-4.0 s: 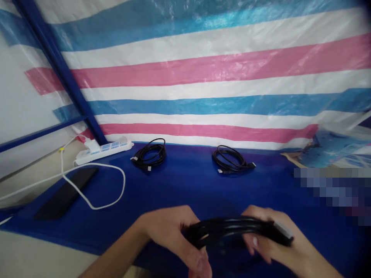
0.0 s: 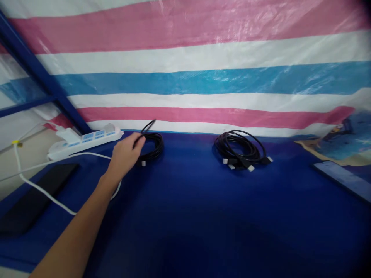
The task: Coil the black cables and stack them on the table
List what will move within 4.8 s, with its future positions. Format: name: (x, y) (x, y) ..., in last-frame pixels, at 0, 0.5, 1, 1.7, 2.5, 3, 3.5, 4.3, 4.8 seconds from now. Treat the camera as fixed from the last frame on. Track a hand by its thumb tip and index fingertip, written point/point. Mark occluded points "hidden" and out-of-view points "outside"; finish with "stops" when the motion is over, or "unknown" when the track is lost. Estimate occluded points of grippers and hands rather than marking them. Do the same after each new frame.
black HDMI cable: (145, 139) (140, 105) (200, 175) (210, 187) (206, 73) (226, 41) (207, 119) (196, 52) (230, 103)
left hand: (143, 139)/(143, 141) (130, 65)/(136, 83) (248, 229)/(244, 237) (207, 178)/(208, 162) (169, 44)/(175, 37) (198, 47)/(228, 37) (225, 71)/(201, 86) outside/(160, 36) (252, 80)/(242, 85)

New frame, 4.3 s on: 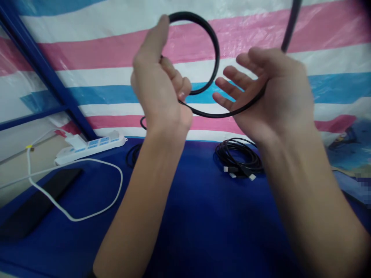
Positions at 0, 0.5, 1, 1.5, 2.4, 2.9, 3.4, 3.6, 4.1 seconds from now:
black HDMI cable: (194, 69) (229, 114) (223, 101) (224, 130) (207, 82) (208, 76) (222, 93) (219, 99) (214, 130)
left hand: (165, 25)/(159, 63) (239, 95)/(230, 99) (233, 74)/(236, 80) unknown
right hand: (250, 57)/(252, 58) (236, 101)/(248, 105) (240, 88)/(228, 90) (232, 101)/(223, 107) (232, 68)/(230, 75) (216, 83)/(226, 69) (232, 79)/(242, 82) (228, 84)/(232, 90) (219, 106)/(226, 114)

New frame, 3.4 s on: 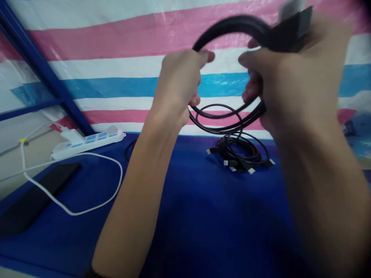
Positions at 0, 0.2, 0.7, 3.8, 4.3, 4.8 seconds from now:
black HDMI cable: (229, 77) (226, 83) (219, 117) (234, 111) (249, 105) (266, 74)
left hand: (208, 61)/(212, 60) (219, 63)/(223, 66) (216, 94)/(205, 98) (236, 86)/(236, 89) (337, 58)/(295, 110) (258, 62)/(253, 79)
right hand: (240, 60)/(252, 62) (235, 67)/(241, 72) (224, 92)/(233, 99) (244, 76)/(259, 76) unknown

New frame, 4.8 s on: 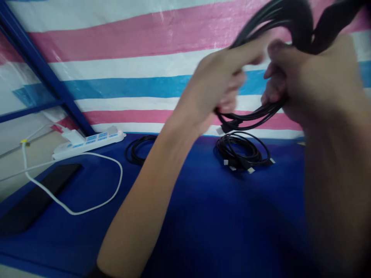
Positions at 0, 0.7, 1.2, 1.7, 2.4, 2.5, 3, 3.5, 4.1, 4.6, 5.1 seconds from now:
black HDMI cable: (264, 69) (216, 114) (268, 94) (255, 71) (239, 63) (236, 65) (267, 128) (245, 147) (239, 146) (241, 146) (238, 149)
left hand: (255, 57)/(250, 75) (213, 97)/(211, 107) (313, 83)/(242, 108) (230, 40)/(193, 73) (220, 61)/(193, 79) (223, 67)/(194, 80) (259, 125)/(253, 131) (231, 138)/(225, 136) (227, 128)/(229, 124) (230, 137)/(228, 133) (229, 131)/(228, 124)
right hand: (264, 47)/(269, 74) (217, 103)/(239, 98) unknown

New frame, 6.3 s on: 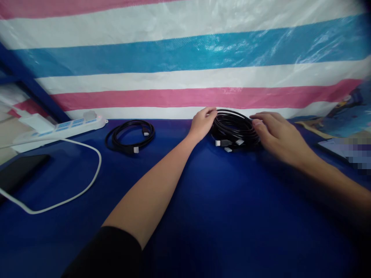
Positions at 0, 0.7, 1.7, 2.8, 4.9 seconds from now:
black HDMI cable: (130, 136) (130, 136) (130, 136) (132, 135) (200, 186)
left hand: (215, 113)/(218, 110) (216, 109)/(218, 109) (210, 115)/(209, 119) (131, 152)/(134, 145) (200, 174)/(180, 194)
right hand: (255, 123)/(247, 122) (254, 123)/(250, 115) (249, 129)/(247, 128) (239, 140)/(229, 133) (205, 170)/(201, 179)

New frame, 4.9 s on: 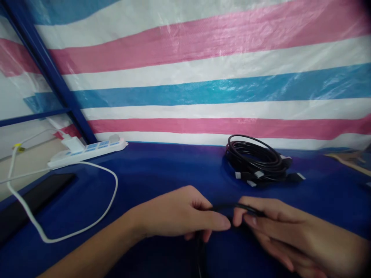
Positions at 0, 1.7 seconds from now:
black HDMI cable: (226, 228) (233, 212)
left hand: (234, 216)/(212, 240) (222, 169)/(215, 165)
right hand: (236, 210)/(230, 220) (242, 235)/(246, 228)

